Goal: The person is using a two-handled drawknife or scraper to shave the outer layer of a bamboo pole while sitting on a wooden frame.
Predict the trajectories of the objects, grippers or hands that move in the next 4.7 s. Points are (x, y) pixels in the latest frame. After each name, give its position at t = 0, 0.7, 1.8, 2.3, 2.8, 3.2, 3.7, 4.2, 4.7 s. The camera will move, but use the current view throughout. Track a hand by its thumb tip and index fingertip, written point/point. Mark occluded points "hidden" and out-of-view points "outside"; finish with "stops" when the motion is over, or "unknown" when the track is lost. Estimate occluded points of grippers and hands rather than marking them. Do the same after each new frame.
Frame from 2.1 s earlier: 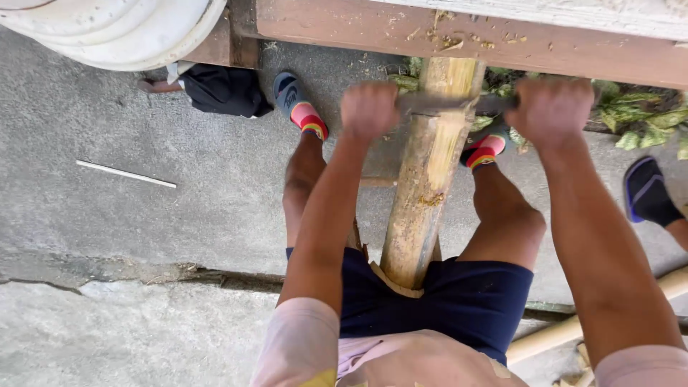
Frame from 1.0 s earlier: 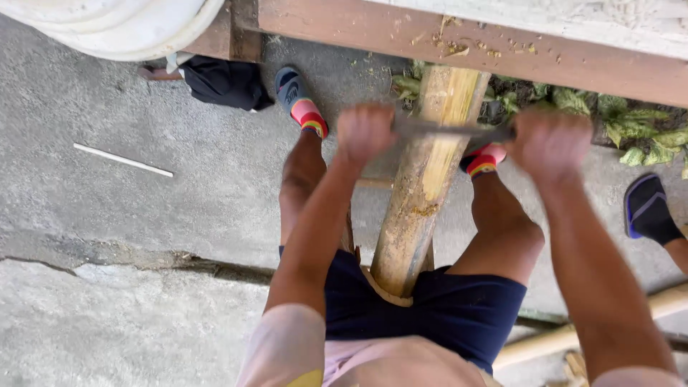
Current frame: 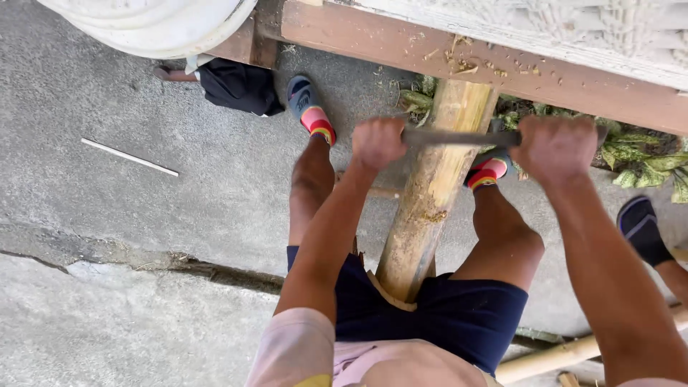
long dark metal scraping knife: (469, 139) (463, 153) (455, 182) (455, 183) (465, 136) (459, 152) (458, 153) (474, 86) (481, 83)
left hand: (400, 133)/(397, 131) (392, 153)/(389, 153) (387, 173)/(384, 174) (390, 176)/(384, 180) (395, 132)/(393, 128) (390, 147)/(388, 145) (392, 151)/(385, 146) (406, 90)/(394, 84) (446, 80)/(411, 71)
right hand: (512, 130)/(540, 150) (501, 140)/(521, 157) (499, 166)/(512, 184) (494, 169)/(514, 188) (500, 129)/(527, 145) (502, 141)/(521, 162) (492, 142)/(520, 161) (496, 97)/(515, 95) (485, 95)/(511, 104)

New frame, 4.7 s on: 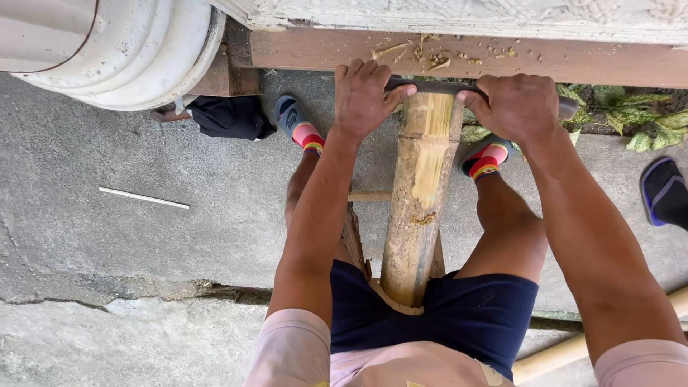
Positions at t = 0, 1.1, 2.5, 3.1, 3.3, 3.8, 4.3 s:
long dark metal scraping knife: (454, 89) (458, 98) (456, 133) (454, 128) (460, 105) (453, 131) (456, 102)
left hand: (417, 91)/(384, 86) (426, 98)/(397, 95) (428, 131)/(407, 121) (425, 132)/(395, 133) (431, 103)/(399, 97) (426, 128)/(397, 122) (430, 105)/(398, 96)
right hand: (460, 101)/(490, 105) (450, 102)/(482, 113) (451, 134)/(476, 144) (449, 133)/(478, 139) (452, 108)/(481, 120) (449, 135)/(472, 142) (451, 108)/(478, 112)

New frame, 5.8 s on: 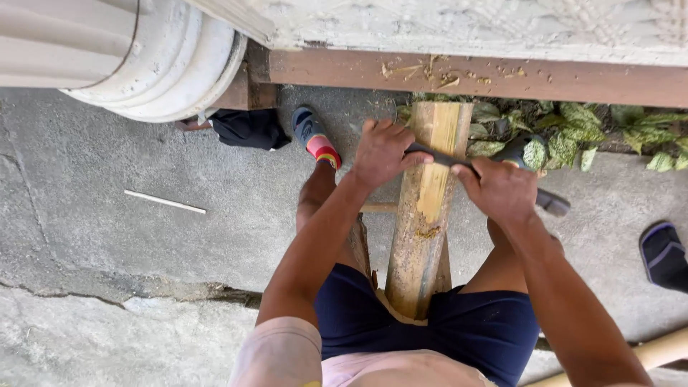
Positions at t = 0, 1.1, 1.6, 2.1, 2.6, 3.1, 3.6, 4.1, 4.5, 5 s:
long dark metal scraping knife: (458, 164) (457, 121) (460, 128) (463, 104) (467, 100) (459, 123) (460, 121) (465, 124) (460, 136) (455, 162)
left hand: (432, 163)/(406, 150) (437, 121)/(415, 104) (450, 130)/(424, 114) (452, 106)/(427, 91) (449, 101)/(423, 80) (445, 124)/(417, 112) (440, 127)/(411, 116) (443, 127)/(411, 117) (448, 134)/(423, 118) (442, 167)/(414, 157)
right hand: (453, 169)/(475, 175) (459, 128)/(483, 144) (468, 134)/(488, 153) (475, 113)/(486, 129) (468, 110)/(487, 126) (462, 129)/(481, 141) (460, 128)/(485, 135) (463, 132)/(488, 140) (464, 140)/(482, 156) (459, 167)/(477, 174)

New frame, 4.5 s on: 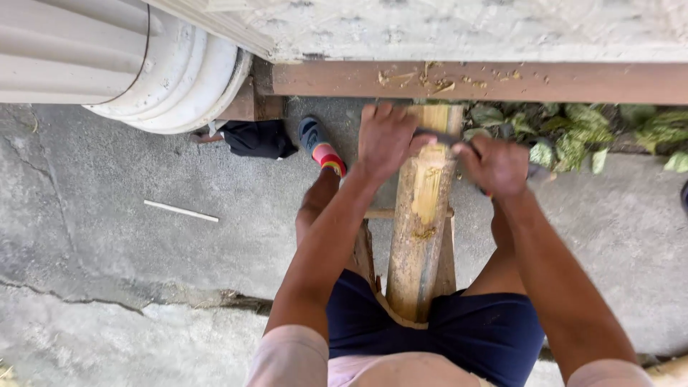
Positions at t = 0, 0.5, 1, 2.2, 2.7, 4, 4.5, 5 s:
long dark metal scraping knife: (451, 141) (447, 167) (446, 168) (450, 154) (444, 192) (456, 124) (440, 228) (451, 136)
left hand: (436, 139)/(413, 124) (432, 172)/(406, 163) (431, 177)/(406, 164) (428, 158)/(405, 152) (423, 196)/(401, 187) (433, 128)/(406, 118) (420, 231)/(395, 220) (436, 139)/(412, 123)
right hand: (457, 145)/(477, 161) (452, 172)/(471, 179) (449, 177)/(470, 185) (451, 162)/(481, 174) (446, 201)/(469, 204) (455, 130)/(484, 137) (441, 230)/(468, 237) (457, 144)/(484, 154)

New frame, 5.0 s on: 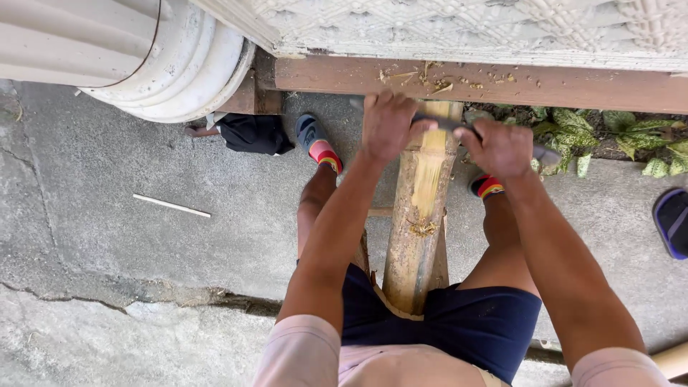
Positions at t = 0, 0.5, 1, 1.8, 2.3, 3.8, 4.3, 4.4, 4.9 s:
long dark metal scraping knife: (451, 126) (449, 158) (442, 181) (448, 166) (465, 104) (453, 129) (454, 142) (459, 111) (450, 166)
left hand: (437, 127)/(414, 114) (431, 159)/(411, 147) (426, 183)/(404, 166) (440, 168)/(413, 164) (447, 105)/(419, 96) (439, 128)/(412, 118) (436, 143)/(409, 138) (442, 115)/(412, 106) (433, 170)/(409, 163)
right hand: (457, 132)/(481, 144) (452, 163)/(475, 175) (444, 190)/(468, 196) (453, 174)/(474, 184) (466, 106)/(487, 121) (457, 129)/(480, 145) (459, 143)/(483, 161) (460, 114)/(488, 130) (456, 171)/(477, 187)

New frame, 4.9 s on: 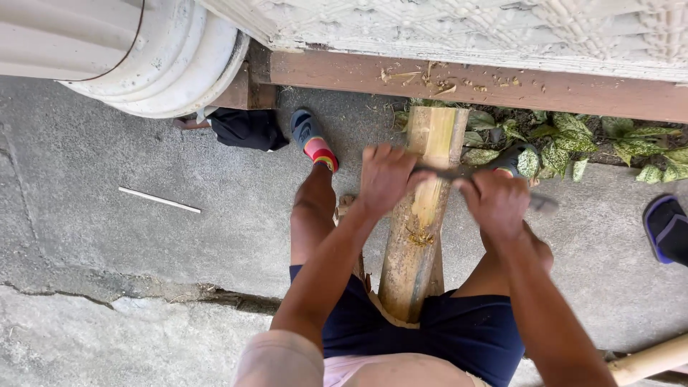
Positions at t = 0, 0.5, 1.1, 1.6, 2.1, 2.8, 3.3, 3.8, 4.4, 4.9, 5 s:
long dark metal scraping knife: (451, 176) (454, 161) (452, 178) (446, 199) (458, 157) (454, 163) (453, 129) (459, 95) (462, 114) (457, 96) (461, 103)
left hand: (434, 181)/(409, 172) (439, 166)/(414, 152) (434, 178)/(412, 161) (426, 202)/(400, 193) (441, 160)/(414, 145) (430, 166)/(403, 154) (421, 134)/(391, 128) (451, 94)/(420, 79) (445, 116)/(409, 115) (441, 106)/(404, 102) (446, 103)/(411, 95)
right hand: (457, 181)/(478, 197) (455, 167)/(477, 176) (454, 181)/(473, 187) (447, 203)/(468, 214) (457, 162)/(479, 172) (450, 165)/(474, 178) (447, 128)/(476, 135) (463, 104)/(479, 115) (462, 117)/(480, 132) (462, 107)/(477, 120) (461, 112)/(476, 124)

